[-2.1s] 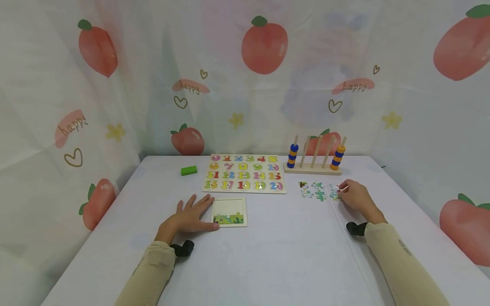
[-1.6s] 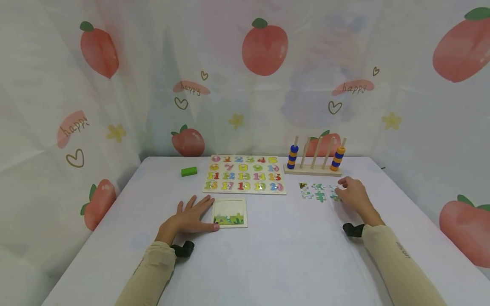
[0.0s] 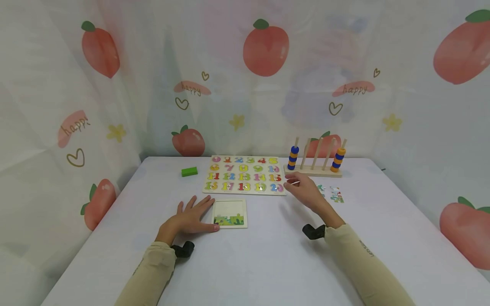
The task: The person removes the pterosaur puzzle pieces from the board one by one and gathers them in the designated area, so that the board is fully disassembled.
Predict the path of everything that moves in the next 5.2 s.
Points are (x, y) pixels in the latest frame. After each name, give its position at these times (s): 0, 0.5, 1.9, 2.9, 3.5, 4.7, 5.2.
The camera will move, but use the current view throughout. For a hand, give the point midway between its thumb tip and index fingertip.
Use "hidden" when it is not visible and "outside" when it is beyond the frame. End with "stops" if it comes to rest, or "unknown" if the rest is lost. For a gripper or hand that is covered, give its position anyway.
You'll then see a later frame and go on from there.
right hand: (293, 180) (275, 183) (234, 205) (227, 217) (228, 218) (229, 213) (230, 210)

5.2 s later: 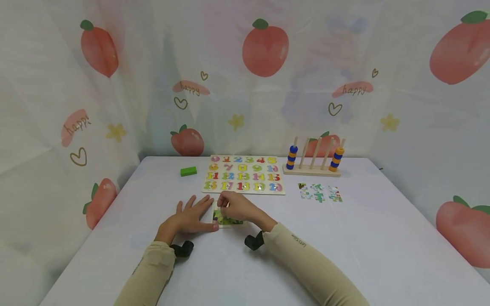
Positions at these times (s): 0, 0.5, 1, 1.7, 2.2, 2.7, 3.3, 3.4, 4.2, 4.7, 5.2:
green jigsaw corner piece with dark patch: (218, 216) (223, 214) (235, 210) (254, 207) (271, 206) (286, 204) (303, 202) (305, 202) (308, 205) stops
right hand: (230, 209) (234, 206) (247, 203) (265, 200) (281, 199) (296, 197) (313, 197) (315, 197) (318, 201) (318, 199) (301, 190)

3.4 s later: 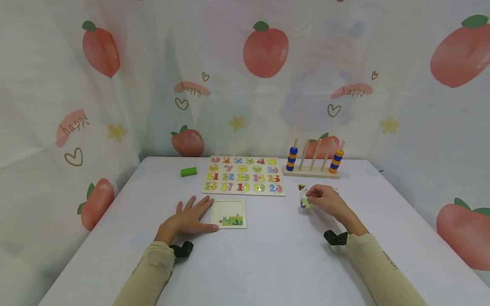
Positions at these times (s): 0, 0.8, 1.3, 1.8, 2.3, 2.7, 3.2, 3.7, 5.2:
right hand: (315, 198) (318, 202) (317, 200) (301, 191) (281, 192) (267, 194) (254, 199) (240, 208) (238, 220)

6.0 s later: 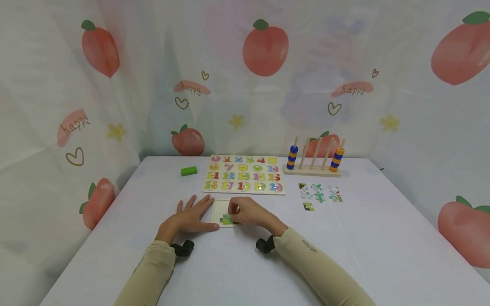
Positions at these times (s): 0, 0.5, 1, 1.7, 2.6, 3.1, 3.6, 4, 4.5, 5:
light green jigsaw edge piece: (227, 219) (228, 217) (233, 213) (249, 206) (275, 197) (289, 197) (301, 195) (315, 193) (321, 198) (323, 204)
right hand: (240, 216) (240, 212) (246, 206) (260, 201) (286, 192) (299, 192) (312, 190) (325, 189) (332, 193) (334, 201)

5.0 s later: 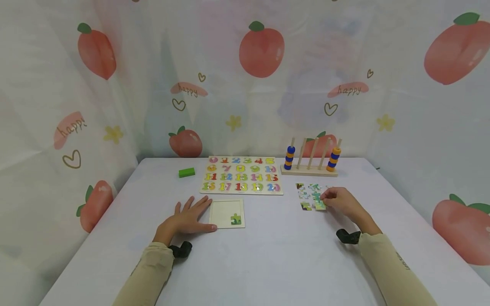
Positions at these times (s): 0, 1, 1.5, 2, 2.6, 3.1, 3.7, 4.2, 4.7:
right hand: (331, 201) (326, 197) (308, 193) (291, 193) (273, 198) (259, 204) (248, 214) (246, 219) (246, 219)

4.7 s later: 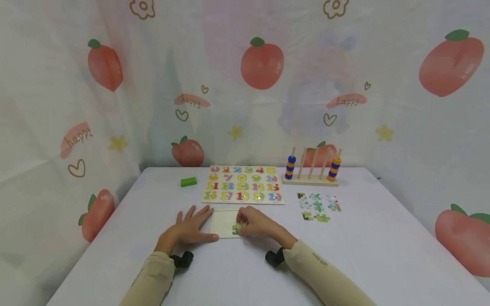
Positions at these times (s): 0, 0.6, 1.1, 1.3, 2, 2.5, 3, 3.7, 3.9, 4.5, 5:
green jigsaw corner piece with leaf pattern: (237, 229) (238, 228) (240, 228) (242, 227) (259, 218) (271, 216) (282, 213) (300, 211) (306, 210) (322, 209) (334, 207)
right hand: (247, 227) (248, 223) (249, 221) (251, 219) (268, 212) (279, 209) (291, 208) (309, 205) (314, 205) (331, 203) (343, 203)

